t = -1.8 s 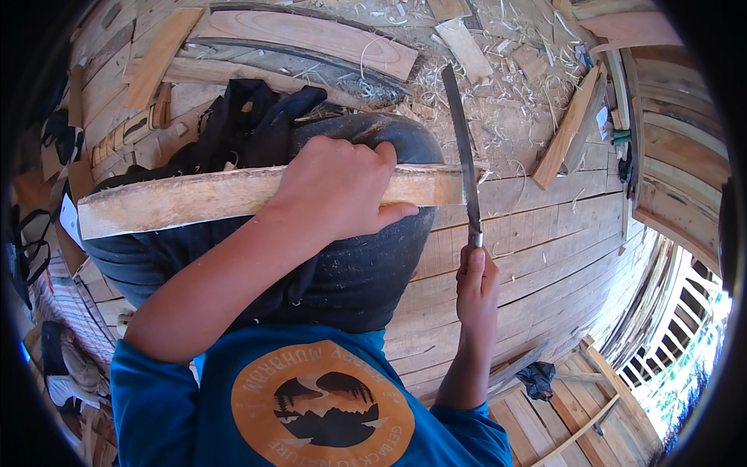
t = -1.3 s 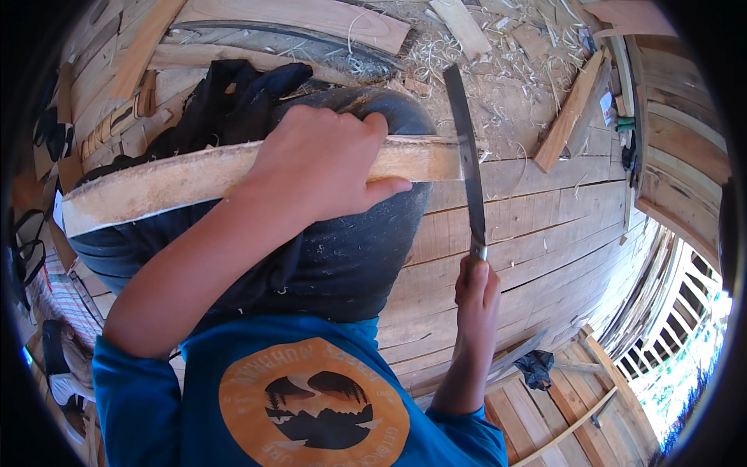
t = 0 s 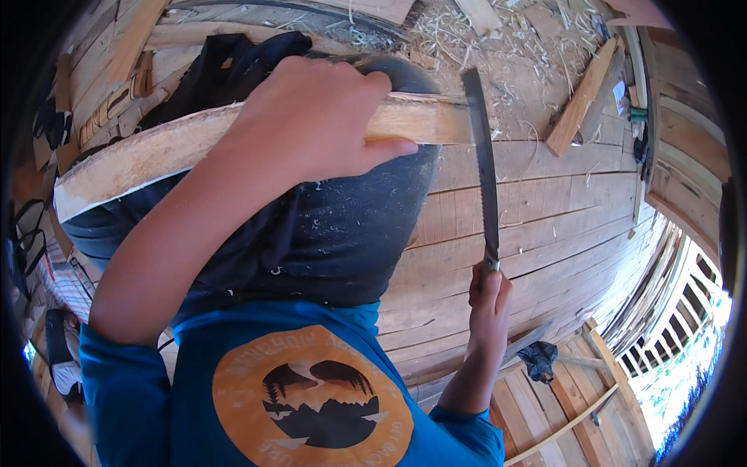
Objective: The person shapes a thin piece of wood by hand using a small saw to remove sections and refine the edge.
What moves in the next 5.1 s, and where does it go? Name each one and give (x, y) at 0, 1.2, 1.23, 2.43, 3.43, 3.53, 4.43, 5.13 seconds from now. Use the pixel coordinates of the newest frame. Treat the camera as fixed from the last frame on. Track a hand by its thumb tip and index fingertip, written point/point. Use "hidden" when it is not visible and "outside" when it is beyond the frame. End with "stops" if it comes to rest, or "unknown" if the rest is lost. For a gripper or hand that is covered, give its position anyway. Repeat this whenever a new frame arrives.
hand saw with long wooden handle: (491, 237) (490, 181) (488, 161) (491, 130) (486, 158) (489, 138) (488, 236) (482, 214)
right hand: (495, 267)/(472, 282) (501, 209)/(477, 236) (499, 197)/(476, 227) (496, 174)/(477, 209) (496, 195)/(475, 226) (495, 176)/(475, 208) (486, 260)/(460, 279) (484, 243)/(455, 256)

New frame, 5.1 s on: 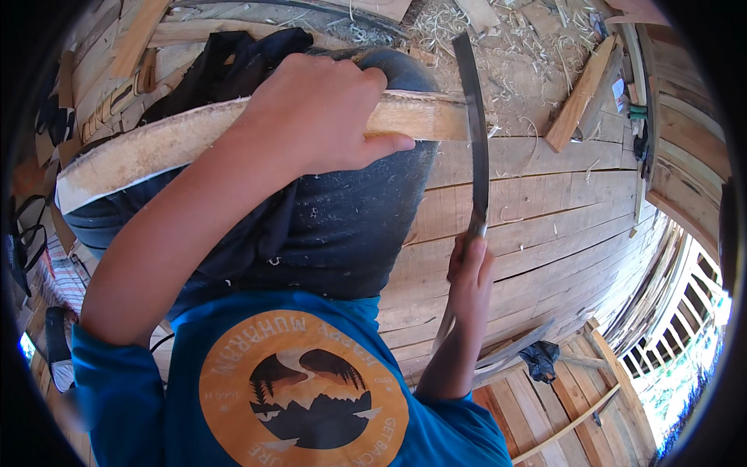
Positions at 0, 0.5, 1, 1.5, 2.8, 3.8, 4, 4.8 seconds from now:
long pale wooden slat with bark edge: (236, 121) (234, 114) (234, 112) (231, 111) (223, 97) (63, 168) (108, 145) (168, 89)
hand saw with long wooden handle: (480, 204) (477, 208) (477, 197) (479, 194) (472, 249) (451, 262) (424, 182) (430, 145)
left hand: (394, 139)/(350, 96) (391, 145)/(347, 99) (392, 145)/(349, 99) (395, 142)/(348, 100) (388, 141)/(348, 79) (163, 186)/(137, 57) (185, 150)/(183, 50) (232, 78)/(247, 26)
right hand: (482, 233)/(454, 248) (481, 233)/(459, 257) (481, 225)/(460, 254) (486, 225)/(458, 242) (464, 286)/(441, 294) (430, 296)/(433, 276) (412, 231)/(414, 223) (406, 165)/(417, 193)

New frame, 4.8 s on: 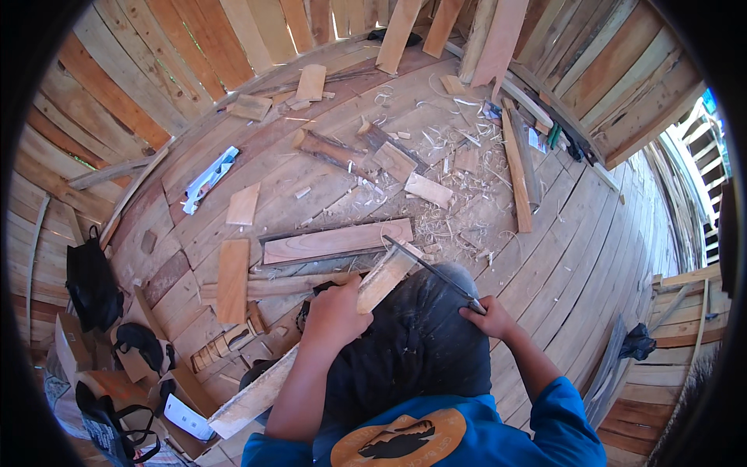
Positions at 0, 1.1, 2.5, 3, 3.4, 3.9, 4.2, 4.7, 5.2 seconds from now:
long pale wooden slat with bark edge: (327, 330) (308, 335) (322, 371) (346, 358) (356, 354) (368, 347) stops
hand saw with long wooden handle: (465, 295) (471, 307) (439, 259) (507, 262) (484, 315) (494, 315) (501, 311) stops
left hand: (367, 316)/(355, 287) (345, 322)/(324, 291) (355, 352)/(356, 321) (421, 348)/(395, 330) (437, 332)/(405, 317) (453, 319)/(414, 313) (455, 317)/(415, 312) (456, 314)/(417, 311) (455, 313)/(419, 306)
right hand: (460, 312)/(473, 321) (474, 332)/(490, 337) (436, 287)/(443, 295) (509, 283)/(498, 303) (498, 327)/(494, 331) (502, 328)/(502, 335) (510, 326)/(509, 336) stops

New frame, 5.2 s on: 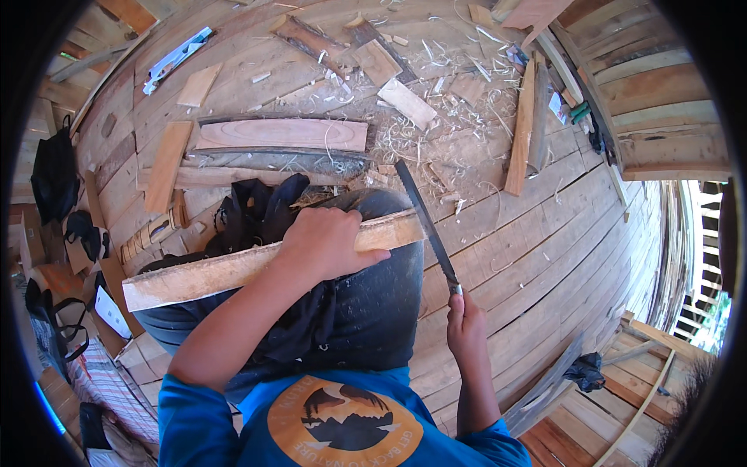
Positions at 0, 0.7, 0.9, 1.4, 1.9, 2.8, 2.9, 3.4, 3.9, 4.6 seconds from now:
long pale wooden slat with bark edge: (268, 263) (274, 261) (274, 256) (274, 253) (274, 251) (282, 264) (284, 262) (289, 262) stops
hand saw with long wooden handle: (451, 274) (454, 288) (453, 279) (441, 237) (460, 280) (464, 247) (456, 230) (480, 261) (451, 210) (455, 217)
left hand: (384, 258)/(343, 234) (386, 257)/(346, 233) (385, 253)/(350, 223) (389, 249)/(350, 221) (391, 247)/(352, 221) (390, 248)/(354, 219) (392, 246)/(355, 218) stops
right hand: (453, 295)/(451, 305) (455, 305)/(453, 306) (454, 299)/(451, 302) (448, 262)/(450, 273) (463, 302)/(461, 309) (474, 264)/(480, 277) (466, 250)/(472, 263) (486, 279)/(488, 288) (464, 231)/(473, 248) (467, 233)/(476, 251)

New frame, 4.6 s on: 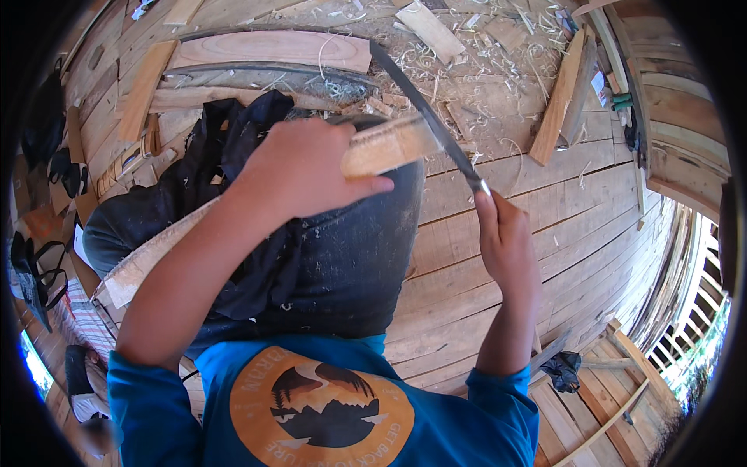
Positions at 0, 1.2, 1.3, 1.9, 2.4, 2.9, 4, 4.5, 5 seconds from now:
hand saw with long wooden handle: (469, 172) (489, 225) (485, 231) (464, 171) (466, 173) (485, 223) (475, 196) (472, 172) (468, 171)
left hand: (385, 189)/(340, 148) (378, 199)/(341, 150) (376, 201)/(340, 151) (380, 189)/(343, 148) (382, 193)/(344, 153) (383, 192)/(344, 157) (383, 194)/(342, 164) (381, 186)/(342, 154) (381, 183)/(340, 154)
right hand: (482, 197)/(487, 220) (494, 246)/(491, 263) (490, 253)/(487, 267) (470, 198)/(470, 222) (477, 198)/(471, 230) (496, 247)/(491, 274) (489, 224)/(485, 255) (486, 199)/(483, 234) (483, 198)/(482, 230)

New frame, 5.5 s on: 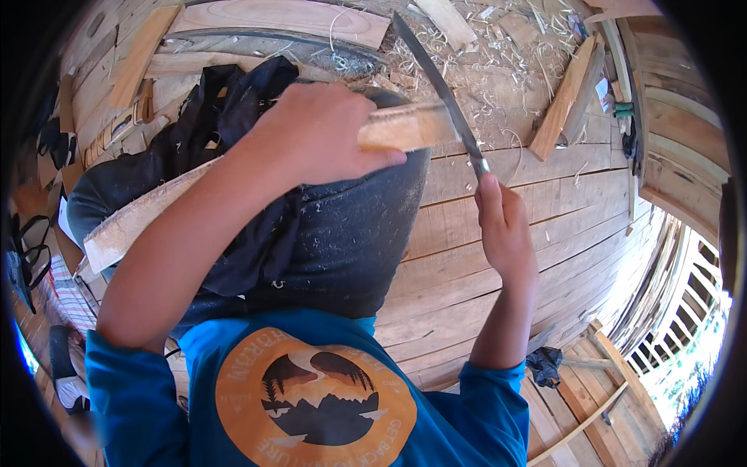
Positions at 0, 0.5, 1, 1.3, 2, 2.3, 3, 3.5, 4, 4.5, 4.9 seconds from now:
long pale wooden slat with bark edge: (251, 170) (247, 167) (251, 162) (254, 169) (256, 169) (254, 174) (246, 182) (244, 186) (218, 166) (215, 164) (236, 158)
hand saw with long wooden handle: (472, 147) (475, 145) (476, 147) (494, 197) (475, 161) (495, 191) (478, 156) (476, 162) (446, 185) (494, 190) (496, 186)
left hand: (389, 160)/(351, 122) (390, 156)/(350, 121) (390, 155)/(350, 120) (393, 163)/(352, 126) (392, 159)/(353, 119) (394, 166)/(351, 133) (390, 170)/(352, 130) (393, 175)/(358, 138) (355, 193)/(333, 145) (358, 185)/(331, 140) (395, 176)/(363, 130)
right hand: (487, 182)/(482, 214) (492, 177)/(488, 209) (491, 176)/(489, 210) (501, 219)/(494, 248) (489, 180)/(483, 211) (502, 215)/(496, 248) (496, 171)/(478, 209) (487, 178)/(465, 211) (451, 206)/(429, 233) (481, 224)/(463, 221) (463, 214)/(471, 210)

